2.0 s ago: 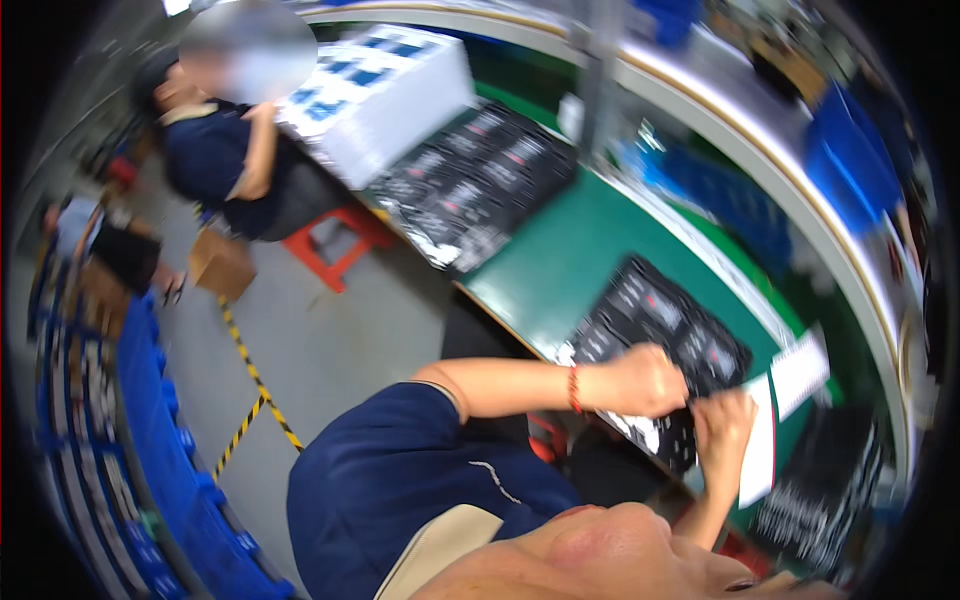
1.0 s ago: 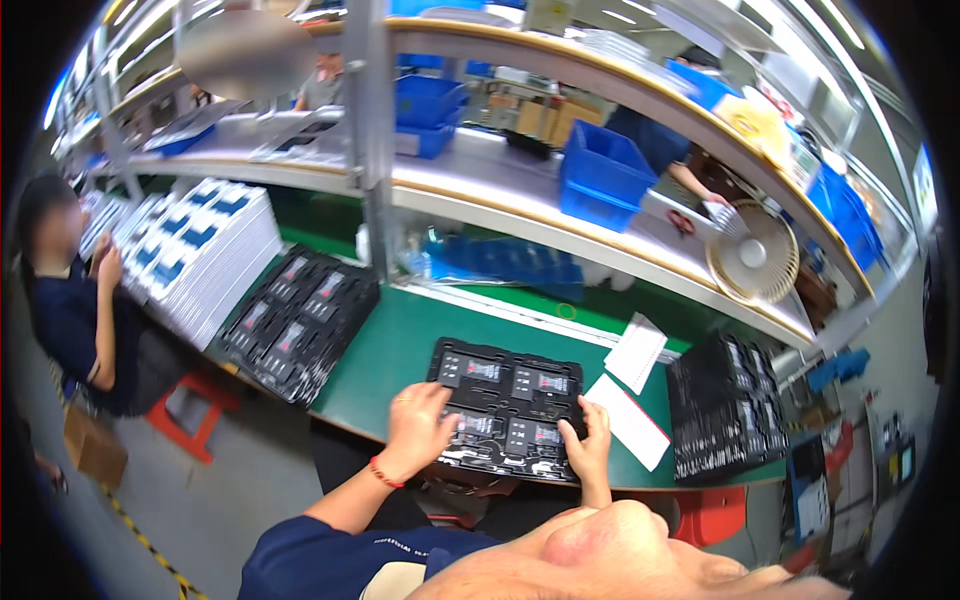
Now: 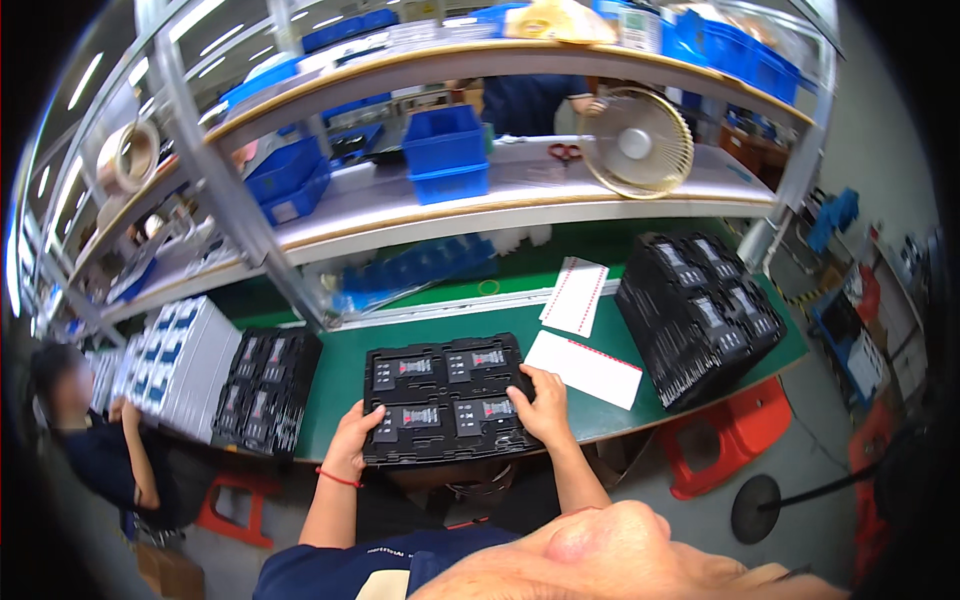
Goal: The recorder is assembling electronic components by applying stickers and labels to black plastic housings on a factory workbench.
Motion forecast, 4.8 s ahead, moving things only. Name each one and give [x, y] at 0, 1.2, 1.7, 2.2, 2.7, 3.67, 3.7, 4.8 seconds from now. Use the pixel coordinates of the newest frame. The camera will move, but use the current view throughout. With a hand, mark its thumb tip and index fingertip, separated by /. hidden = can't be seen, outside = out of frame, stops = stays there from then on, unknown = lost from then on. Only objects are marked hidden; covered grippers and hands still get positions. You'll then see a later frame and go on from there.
black plastic battery tray: [447, 399] [271, 403] [269, 394] [260, 387] stops
left hand: [381, 408]/[381, 393] [249, 454]/[237, 451] [257, 434]/[235, 434] [262, 423]/[225, 424] [420, 393]/[411, 360] [390, 380]/[390, 364] [391, 380]/[391, 364] [401, 377]/[396, 364]
right hand: [512, 390]/[524, 368] [557, 373]/[560, 363] [554, 376]/[556, 366] [546, 385]/[550, 370] [526, 399]/[529, 375] [511, 410]/[513, 392] [512, 410]/[513, 393] [531, 400]/[530, 387]

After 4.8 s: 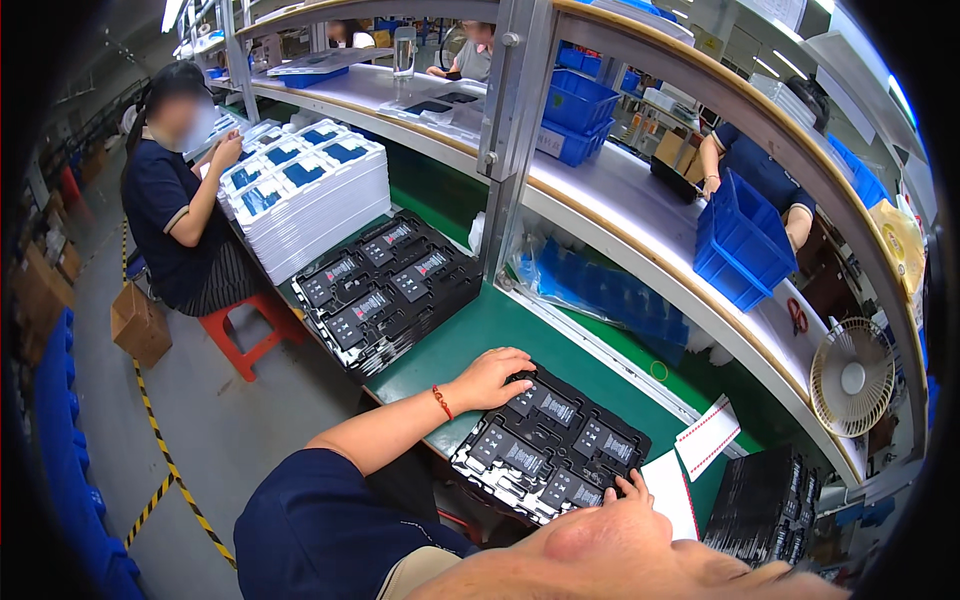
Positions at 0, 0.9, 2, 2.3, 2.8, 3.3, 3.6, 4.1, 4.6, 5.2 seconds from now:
left hand: [527, 386]/[532, 368] [519, 385]/[525, 370] [523, 384]/[530, 369] [524, 386]/[531, 371] [524, 385]/[531, 370] [519, 386]/[526, 370] [518, 386]/[526, 371] [511, 378]/[520, 363] [510, 398]/[529, 372] [514, 410]/[538, 397]
right hand: [610, 494]/[618, 483] [606, 495]/[615, 483] [609, 494]/[617, 483] [612, 493]/[619, 483] [611, 494]/[618, 484] [606, 494]/[615, 483] [607, 495]/[616, 485] [680, 487]/[687, 481] [674, 480]/[676, 480] [646, 441]/[647, 442]

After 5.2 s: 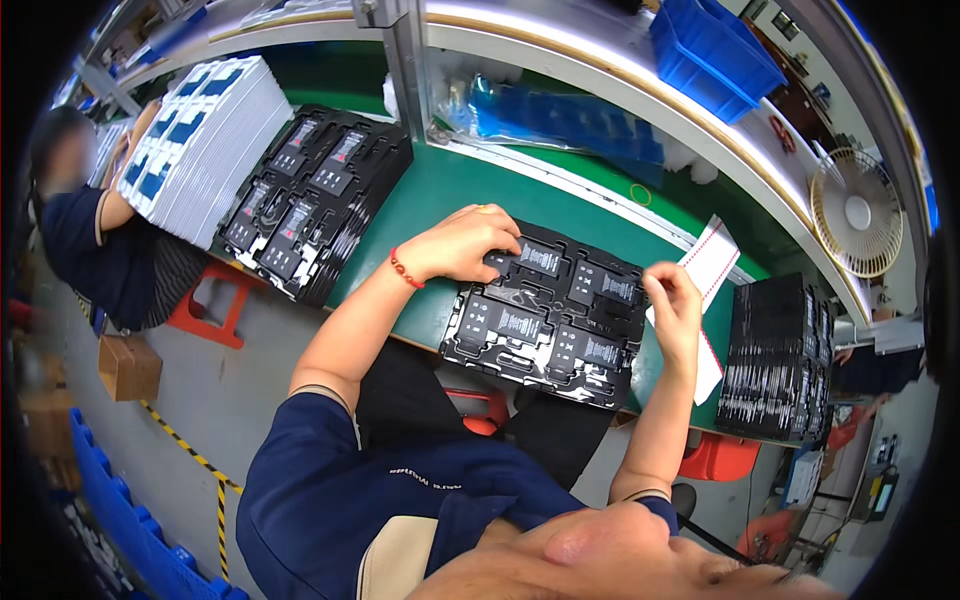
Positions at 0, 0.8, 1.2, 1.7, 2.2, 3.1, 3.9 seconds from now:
black phone battery: [526, 256] [511, 232] [511, 232] [512, 234] [532, 253] [520, 247] [520, 247]
black phone battery: [502, 322] [502, 322] [502, 322] [502, 322] [502, 322] [499, 318] [492, 299]
small red-tipped sticker: [643, 276] [544, 240] [542, 238] [534, 231] hidden hidden hidden
small red-tipped sticker: hidden hidden hidden hidden hidden [680, 320] [522, 299]
left hand: [491, 274]/[513, 253] [527, 236]/[526, 227] [528, 234]/[527, 227] [524, 235]/[525, 227] [504, 271]/[506, 250] [448, 333]/[473, 306] [501, 303]/[505, 297]
right hand: [646, 278]/[646, 279] [547, 232]/[544, 197] [543, 233]/[543, 198] [544, 240]/[548, 235] [559, 260]/[574, 237] [680, 323]/[683, 322] [526, 291]/[528, 255]

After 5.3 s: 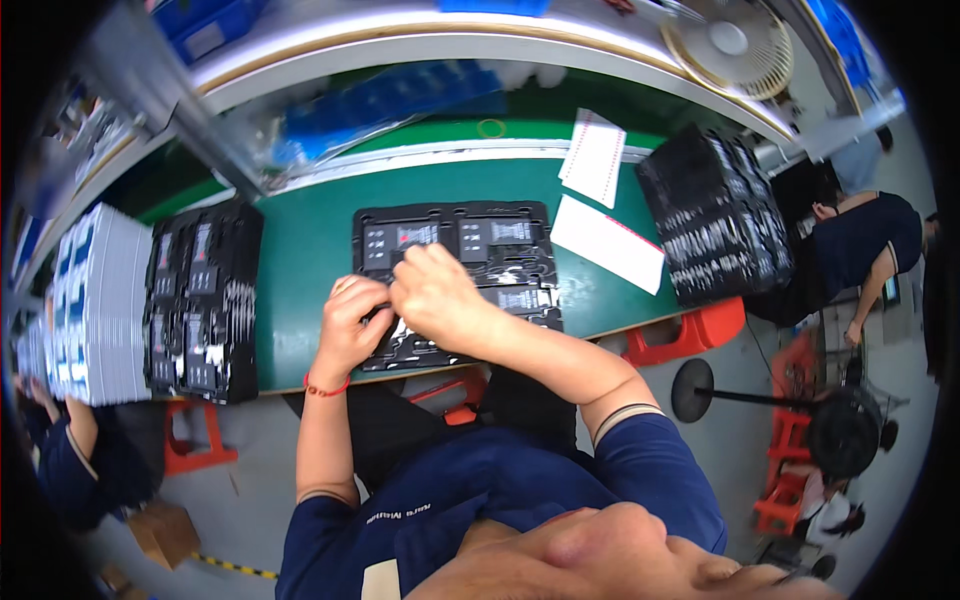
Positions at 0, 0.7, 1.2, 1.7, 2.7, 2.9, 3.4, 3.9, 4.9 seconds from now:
black phone battery: [497, 235] [497, 235] [501, 234] [486, 220] [475, 217] [496, 225] [484, 223] [507, 234] [500, 235]
small red-tipped sticker: hidden hidden [609, 232] [511, 219] [497, 207] hidden hidden hidden hidden
left hand: [388, 309]/[388, 299] [420, 303]/[417, 283] [469, 264]/[481, 239] [474, 230]/[479, 219] [475, 223]/[476, 215] [491, 226]/[492, 217] [487, 225]/[488, 219] [499, 248]/[488, 231] [506, 317]/[511, 302]
right hand: [407, 304]/[411, 300] [605, 228]/[607, 220] [614, 222]/[613, 223] [511, 207]/[506, 189] [508, 209]/[512, 200] [521, 216]/[524, 210] [514, 215]/[511, 205] [583, 193]/[589, 188] [655, 237]/[655, 233]

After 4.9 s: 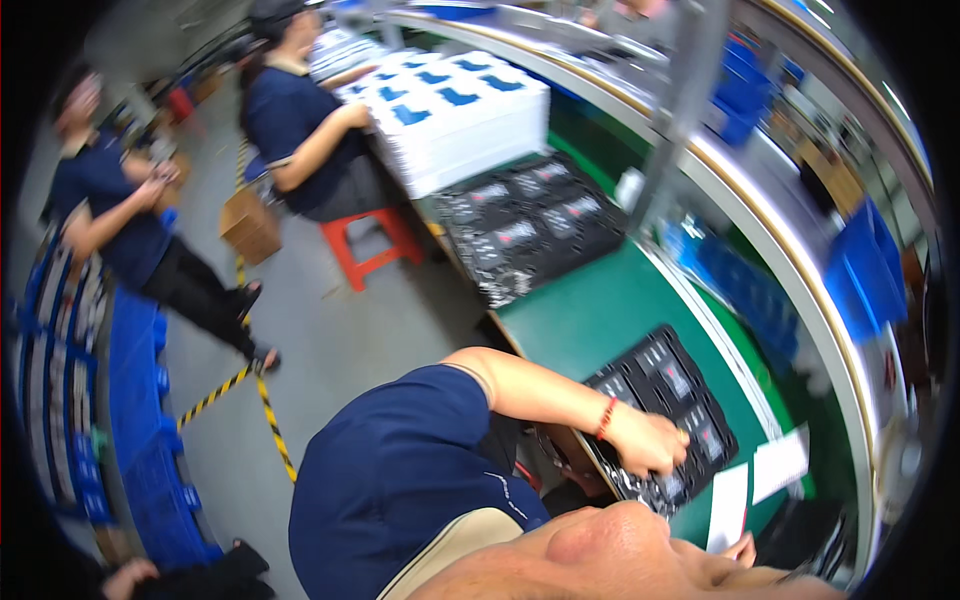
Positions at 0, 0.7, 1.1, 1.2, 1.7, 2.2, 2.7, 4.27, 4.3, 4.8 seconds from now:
black plastic battery tray: [653, 420] [653, 420] [653, 420] [653, 420] [653, 420] [653, 420] [653, 420] [649, 410] [648, 410] [632, 346]
black phone battery: [665, 478] [670, 467] [680, 457] [680, 456] [677, 450] [678, 449] [679, 452] [487, 239] stops
small red-tipped sticker: hidden [738, 505] [731, 511] [728, 515] [674, 460] [676, 456] [678, 454] hidden hidden hidden
left hand: [638, 472]/[651, 468] [622, 466]/[645, 466] [653, 460]/[662, 456] [655, 458]/[663, 454] [656, 456]/[665, 452] [660, 457]/[666, 453] [657, 457]/[665, 453] [605, 369]/[608, 351] [608, 368]/[611, 354] [554, 324]/[568, 309]
right hand: [749, 532]/[751, 531] [733, 503]/[742, 500] [734, 510]/[733, 512] [738, 509]/[736, 511] [680, 458]/[693, 437] [672, 458]/[689, 435] [674, 469]/[683, 462] [668, 486]/[686, 487] [669, 485]/[686, 486] [720, 492]/[709, 490]

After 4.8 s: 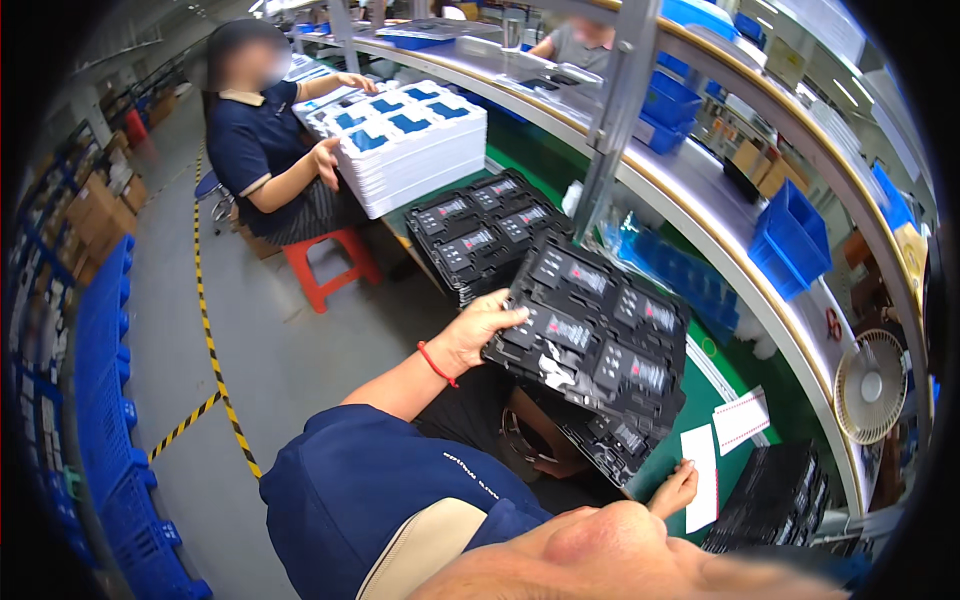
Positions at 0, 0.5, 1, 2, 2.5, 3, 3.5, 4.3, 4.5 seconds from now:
black plastic battery tray: [594, 330] [481, 228] [491, 220] stops
small red-tipped sticker: hidden hidden hidden hidden [706, 481] [708, 479] [625, 342] [620, 341] hidden
left hand: [527, 312]/[538, 301] [438, 258]/[427, 243] [458, 248]/[417, 239] [576, 349]/[590, 329] [565, 352]/[592, 343] [587, 345]/[597, 339] [611, 338]/[613, 333] stops
right hand: [689, 463]/[679, 465] [682, 459]/[675, 467] [680, 458]/[674, 465] [703, 487]/[712, 482] [705, 482]/[708, 480] [712, 471]/[711, 474] [633, 337]/[639, 323] [624, 340]/[634, 323] [629, 338]/[634, 332]

